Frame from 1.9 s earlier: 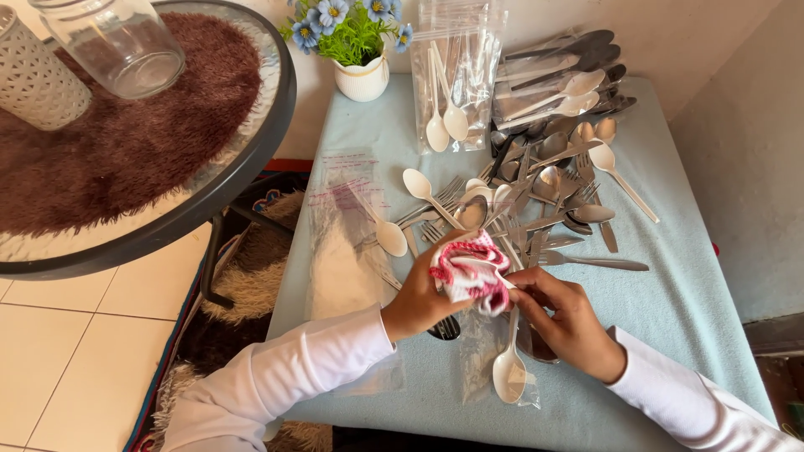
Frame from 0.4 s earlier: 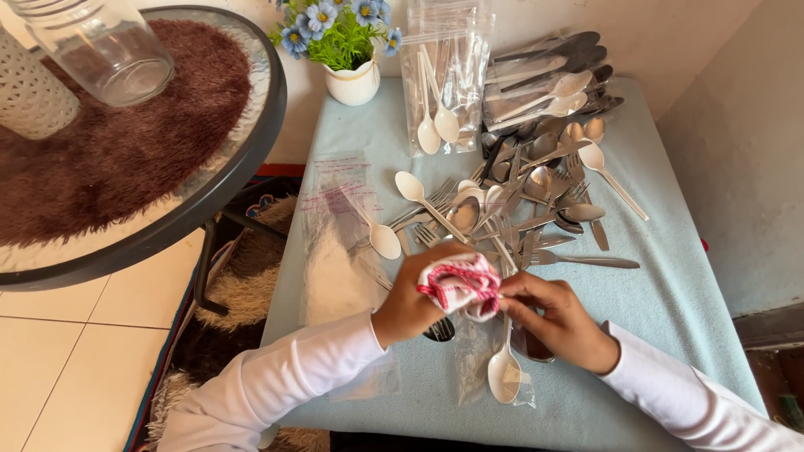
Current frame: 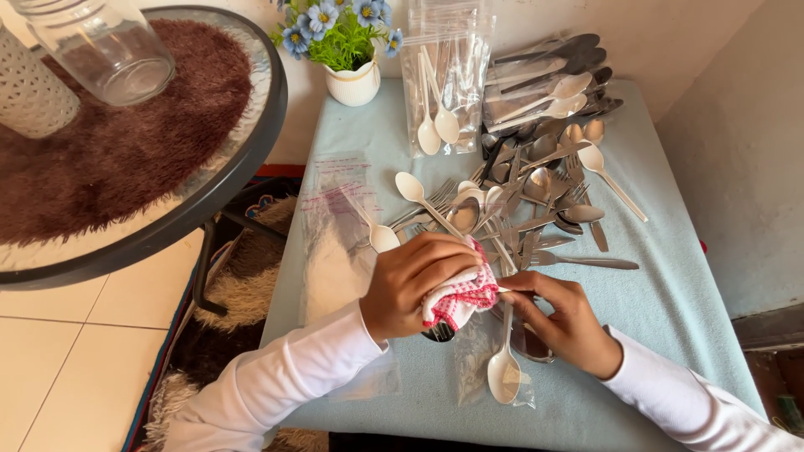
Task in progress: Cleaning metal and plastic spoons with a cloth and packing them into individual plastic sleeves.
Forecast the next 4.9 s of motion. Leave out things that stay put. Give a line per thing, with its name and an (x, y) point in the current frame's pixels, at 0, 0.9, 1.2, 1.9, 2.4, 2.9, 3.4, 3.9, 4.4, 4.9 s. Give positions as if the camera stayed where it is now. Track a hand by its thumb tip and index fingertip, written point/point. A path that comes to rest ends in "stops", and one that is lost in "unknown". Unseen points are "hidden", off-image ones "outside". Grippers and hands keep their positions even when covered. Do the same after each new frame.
red and white checked cloth: (461, 295) (460, 289) (447, 279) (466, 304) (472, 289) (468, 292) (506, 343) (515, 353) (507, 318) (618, 322)
white plastic spoon: (500, 289) (498, 283) (489, 269) (462, 265) (444, 263) (430, 246) (499, 305) (566, 297) (529, 273) (585, 256)
left hand: (479, 292)/(478, 259) (480, 285)/(480, 256) (465, 273)/(463, 245) (486, 310)/(490, 278) (474, 306)/(470, 252) (476, 306)/(478, 261) (510, 342)/(521, 304) (513, 359)/(520, 328) (492, 309)/(495, 290) (481, 281)/(458, 239)
right hand: (507, 300)/(498, 286) (510, 286)/(499, 279) (520, 279)/(505, 269) (504, 311)/(505, 283) (503, 326)/(498, 282) (509, 319)/(501, 303) (516, 342)/(485, 316) (560, 314)/(517, 317) (515, 310)/(509, 304) (593, 270)/(581, 279)

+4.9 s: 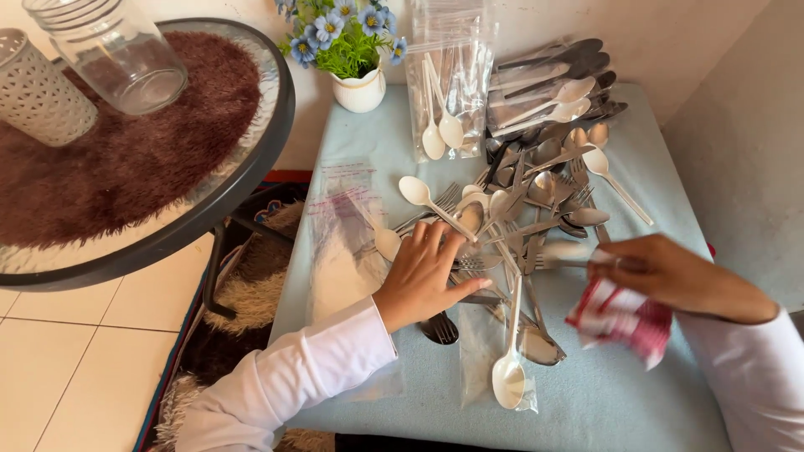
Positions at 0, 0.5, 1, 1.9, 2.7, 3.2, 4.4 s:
white plastic spoon: (590, 257) (553, 235) (560, 184) (584, 48) (575, 87) (617, 96) (516, 243)
clear plastic sleeve with white spoon: (500, 336) (493, 329) (514, 306) (513, 210) (513, 224) (503, 234) (503, 217)
left hand: (487, 283)/(463, 242) (477, 269)/(472, 268) (494, 259)/(488, 259) (513, 135)/(506, 134) (533, 164)/(523, 167) (541, 175)/(524, 173) (525, 150)/(531, 138)
right hand: (599, 271)/(588, 280) (548, 262)/(548, 239) (537, 219)/(537, 208) (630, 112)/(615, 63) (626, 94)/(639, 80) (693, 51)/(711, 40) (614, 104)/(528, 111)

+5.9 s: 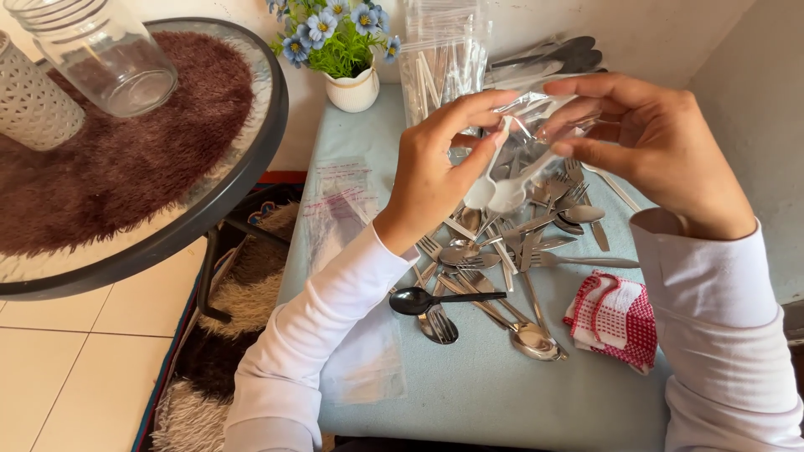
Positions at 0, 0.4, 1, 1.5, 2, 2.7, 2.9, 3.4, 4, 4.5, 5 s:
red and white checked cloth: (611, 319) (611, 319) (611, 319) (611, 319) (611, 319) (614, 324) (600, 282) (564, 242) (509, 153) (523, 171) (527, 196)
white plastic spoon: (526, 176) (530, 173) (570, 131) (537, 57) (549, 43) stops
clear plastic sleeve with white spoon: (515, 157) (517, 163) (557, 125) (534, 45) (559, 47) stops
white plastic spoon: (613, 187) (613, 187) (613, 187) (613, 187) (613, 187) (613, 187) (613, 187) (613, 187) (606, 180) (598, 153) (547, 188)
left hand: (499, 136)/(512, 100) (496, 132)/(498, 121) (472, 114)/(463, 128) (457, 108)/(451, 124) (454, 103)/(450, 113) (473, 115)/(466, 123) (507, 166)/(508, 163) (564, 251)/(568, 225) (503, 167)/(496, 145) (514, 186)/(510, 155) (515, 217)/(517, 185)
right hand: (559, 149)/(546, 90) (551, 138)/(544, 115) (615, 72)/(611, 66) (581, 49)/(586, 36) (539, 141)/(545, 102) (611, 294)/(602, 279) (629, 257)/(618, 252) (589, 205)/(587, 212) (626, 200)/(629, 201) (627, 183)/(614, 181) (580, 216)/(564, 187)

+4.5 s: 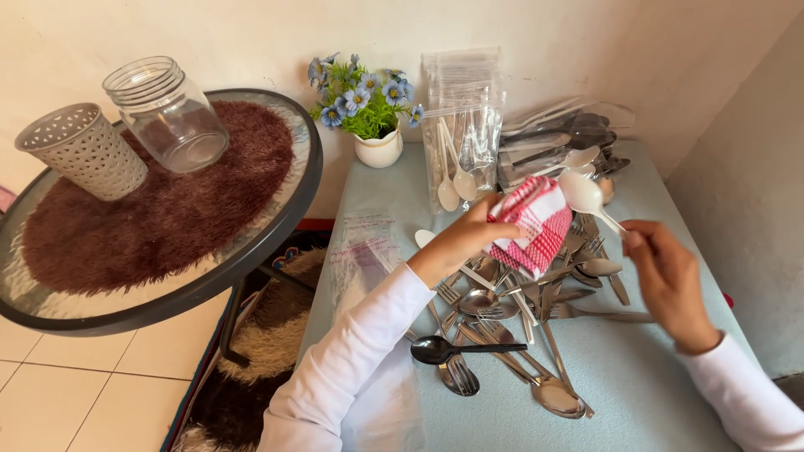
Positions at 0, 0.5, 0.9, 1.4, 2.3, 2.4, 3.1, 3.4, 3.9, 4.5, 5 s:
red and white checked cloth: (531, 226) (537, 249) (513, 264) (495, 262) (511, 275) (512, 274) (524, 274) (505, 275) (524, 289) (502, 262) (485, 264)
white plastic spoon: (599, 211) (553, 242) (541, 257) (518, 267) (516, 294) (518, 294) (533, 305) (532, 302) (531, 297) (525, 295) (493, 275)
left hand: (525, 238)/(521, 209) (527, 266)/(528, 237) (480, 308)/(501, 268) (495, 295)/(489, 270) (510, 315)/(507, 281) (511, 314)/(501, 274) (504, 306)/(498, 283) (505, 309)/(507, 292) (495, 301)/(494, 280) (485, 290)/(488, 268) (481, 285)/(484, 265)
right hand: (634, 237)/(622, 234) (590, 268)/(573, 240) (558, 290)/(545, 272) (544, 303)/(528, 283) (534, 328)/(524, 319) (531, 334)/(520, 328) (535, 335)/(522, 319) (529, 341)/(524, 340) (551, 323)/(546, 318) (543, 328)/(534, 324) (543, 318)/(533, 329)

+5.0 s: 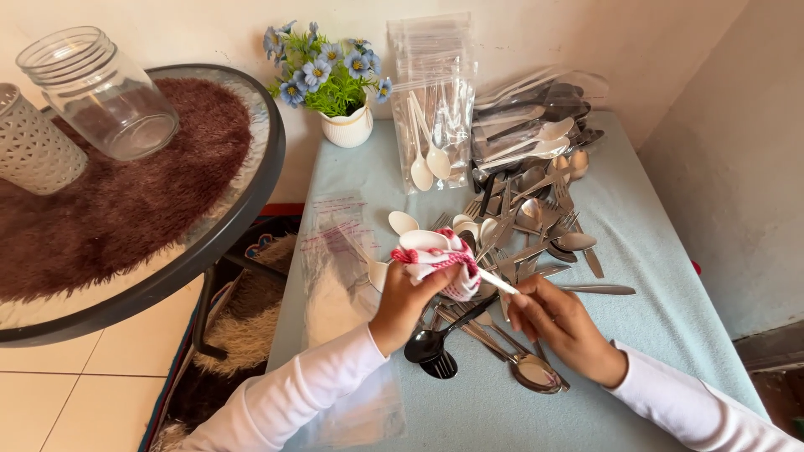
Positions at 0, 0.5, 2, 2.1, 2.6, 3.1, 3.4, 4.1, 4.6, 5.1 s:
red and white checked cloth: (442, 262) (466, 291) (508, 361) (509, 360) (516, 325) (570, 302) (568, 319) (560, 320) (574, 320) (574, 320)
white plastic spoon: (462, 264) (457, 255) (539, 310) (556, 300) (532, 287) (551, 275) (548, 273) (539, 273) (552, 256) (593, 132)
clear plastic zip sleeve: hidden hidden hidden hidden hidden (353, 348) (353, 348) (350, 344) (361, 348) (520, 244)
left hand: (455, 269)/(458, 247) (482, 300)/(487, 272) (512, 370)/(534, 322) (521, 364)/(543, 313) (499, 337)/(506, 296) (355, 312)/(319, 305) (337, 342)/(307, 334) (338, 337)/(340, 294) (362, 323)/(375, 294) (512, 238)/(473, 150)
right hand: (518, 299)/(509, 310) (511, 323)/(506, 321) (519, 331)/(477, 320) (537, 322)/(497, 325) (503, 351)/(499, 273) (572, 302)/(552, 278) (551, 303)/(547, 268) (545, 296)/(538, 270) (539, 288)/(532, 277) (536, 172)/(532, 178)

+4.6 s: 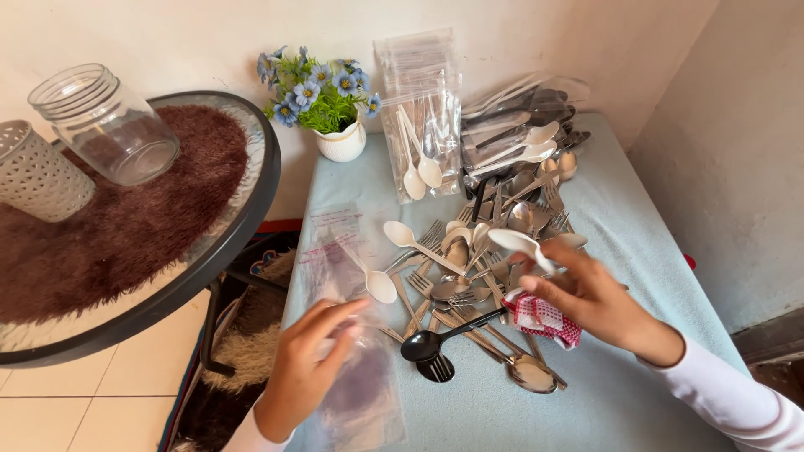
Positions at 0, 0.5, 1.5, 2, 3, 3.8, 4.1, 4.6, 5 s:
white plastic spoon: (538, 254) (559, 132) (580, 102) (540, 145) (575, 173) (537, 159) (569, 117) (582, 162) (584, 169)
clear plastic zip sleeve: (356, 352) (494, 241) (490, 196) (488, 246) (472, 268) (489, 243) (485, 242) (488, 253) (492, 247)
left hand: (356, 328)/(367, 299) (484, 236)/(442, 156) (469, 187)/(466, 184) (487, 191)/(488, 188) (500, 210)/(473, 214) (502, 195)/(500, 198) (502, 200)/(493, 203) (504, 207)/(492, 208) (508, 205)/(503, 202)
right hand: (526, 285)/(520, 275) (509, 173)/(507, 179) (572, 139)/(553, 113) (531, 184)/(553, 165) (610, 163)/(613, 144) (552, 179)/(550, 163) (646, 97)/(648, 89) (658, 106)/(639, 92) (655, 109)/(640, 92)

